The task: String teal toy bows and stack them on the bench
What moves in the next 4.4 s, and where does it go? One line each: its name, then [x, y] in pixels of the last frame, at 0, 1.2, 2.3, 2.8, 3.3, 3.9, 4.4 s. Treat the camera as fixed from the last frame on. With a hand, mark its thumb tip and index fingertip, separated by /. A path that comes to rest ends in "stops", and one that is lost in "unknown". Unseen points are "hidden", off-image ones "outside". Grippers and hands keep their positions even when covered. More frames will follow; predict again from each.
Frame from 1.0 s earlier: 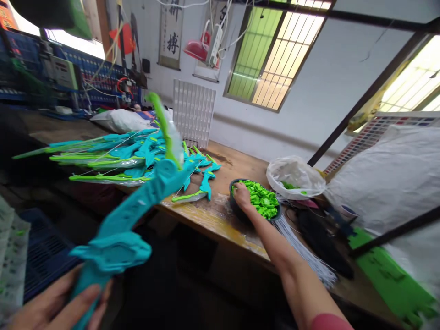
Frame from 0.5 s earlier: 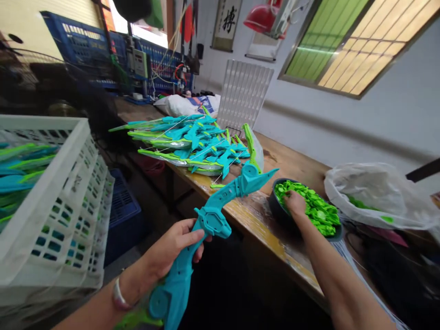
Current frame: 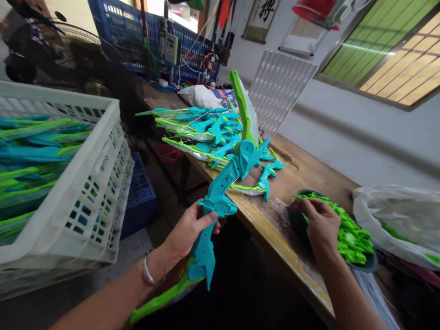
teal and green toy bow: [214, 207] [211, 234] [170, 206] [178, 220] [158, 239] [172, 253] [177, 256]
small green plastic cap: [298, 200] [215, 238] hidden hidden hidden hidden hidden
small green plastic cap: hidden hidden hidden [343, 241] [309, 224] [195, 239] [186, 256]
left hand: [222, 212]/[217, 212] [215, 240]/[211, 241] [168, 190]/[180, 178] [173, 204]/[198, 210] [148, 218]/[179, 221] [167, 232]/[190, 234] [165, 245]/[191, 244]
right hand: [301, 197]/[300, 200] [216, 239]/[217, 237] [368, 268]/[372, 275] [331, 216]/[335, 229] [296, 217]/[301, 217] [203, 240]/[202, 240] [189, 271]/[182, 268]

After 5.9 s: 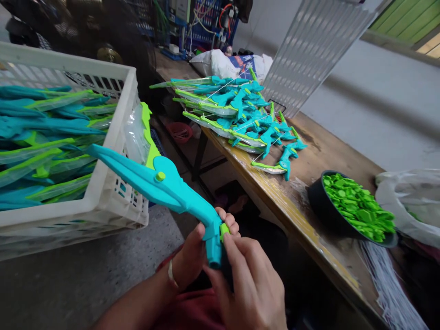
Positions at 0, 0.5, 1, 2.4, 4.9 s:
teal and green toy bow: [214, 234] [220, 236] [228, 243] [220, 185] [218, 250]
small green plastic cap: hidden hidden hidden [214, 190] [218, 256]
small green plastic cap: [224, 230] [229, 234] [237, 243] [226, 180] hidden
white bowstring: hidden hidden hidden [374, 264] [307, 244]
left hand: [199, 226]/[220, 217] [209, 236]/[223, 222] [217, 243]/[227, 224] [206, 162]/[233, 181] [221, 258]/[214, 246]
right hand: [211, 261]/[222, 234] [222, 264]/[227, 244] [224, 275]/[234, 249] [363, 263]/[356, 258] [316, 239]/[308, 238]

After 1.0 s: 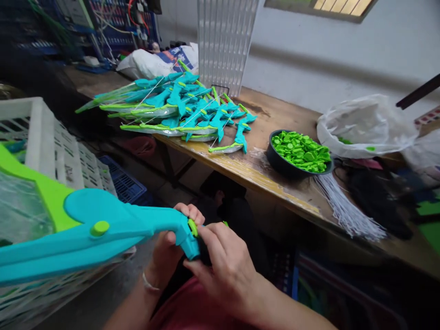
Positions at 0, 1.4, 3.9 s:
teal and green toy bow: [184, 231] [173, 184] [200, 240]
small green plastic cap: hidden [167, 190] [200, 246]
small green plastic cap: [193, 227] [178, 177] hidden
white bowstring: hidden [322, 190] [267, 199]
left hand: [167, 236]/[184, 216] [147, 168]/[183, 174] [202, 245]/[196, 239]
right hand: [184, 259]/[193, 233] [315, 193]/[311, 191] [271, 192]/[269, 194]

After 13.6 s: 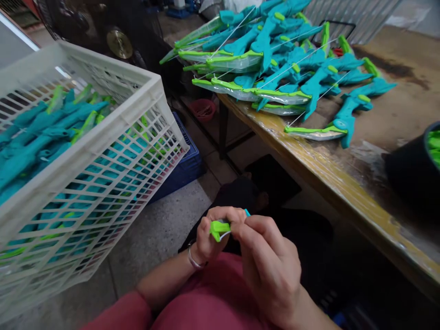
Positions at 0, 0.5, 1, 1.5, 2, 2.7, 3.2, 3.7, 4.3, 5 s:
teal and green toy bow: [237, 223] [239, 225] [259, 261] [269, 269] [282, 277] [273, 275] [273, 278] [277, 281] [319, 303] [304, 290]
white bowstring: [225, 235] [275, 256] [336, 283] [356, 274] [340, 283] [323, 276] [342, 291] [342, 294] [347, 293] [342, 292]
right hand: [244, 232]/[231, 235] [235, 241]/[220, 234] [244, 225]/[237, 208] [257, 221]/[246, 219] [284, 194]/[279, 203] [259, 210]/[256, 206] [264, 222]/[262, 217] [260, 221]/[257, 227] [263, 222]/[256, 215] [264, 217]/[260, 217]

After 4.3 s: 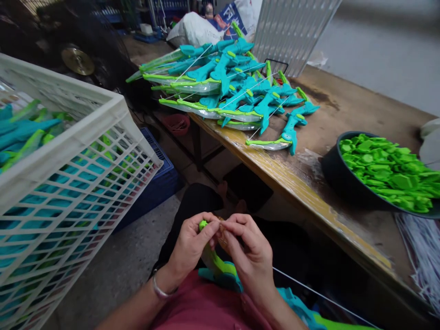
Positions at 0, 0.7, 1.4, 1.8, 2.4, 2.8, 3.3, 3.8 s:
teal and green toy bow: [278, 298] [267, 289] [260, 290] [254, 287] [256, 289] [255, 287] [261, 289] [257, 288]
white bowstring: [296, 281] [293, 282] [300, 292] [294, 292] [293, 288] [301, 287] [297, 290] [299, 292]
left hand: [219, 222]/[219, 233] [223, 224]/[222, 231] [221, 232]/[219, 240] [221, 232]/[219, 240] [220, 228]/[217, 237] [215, 225]/[212, 238] [219, 231]/[214, 243] [217, 231]/[212, 244]
right hand: [228, 230]/[221, 225] [230, 225]/[226, 226] [228, 231]/[221, 235] [228, 231]/[224, 235] [221, 236]/[222, 226] [237, 237]/[236, 243] [234, 238]/[234, 241] [238, 240]/[244, 246]

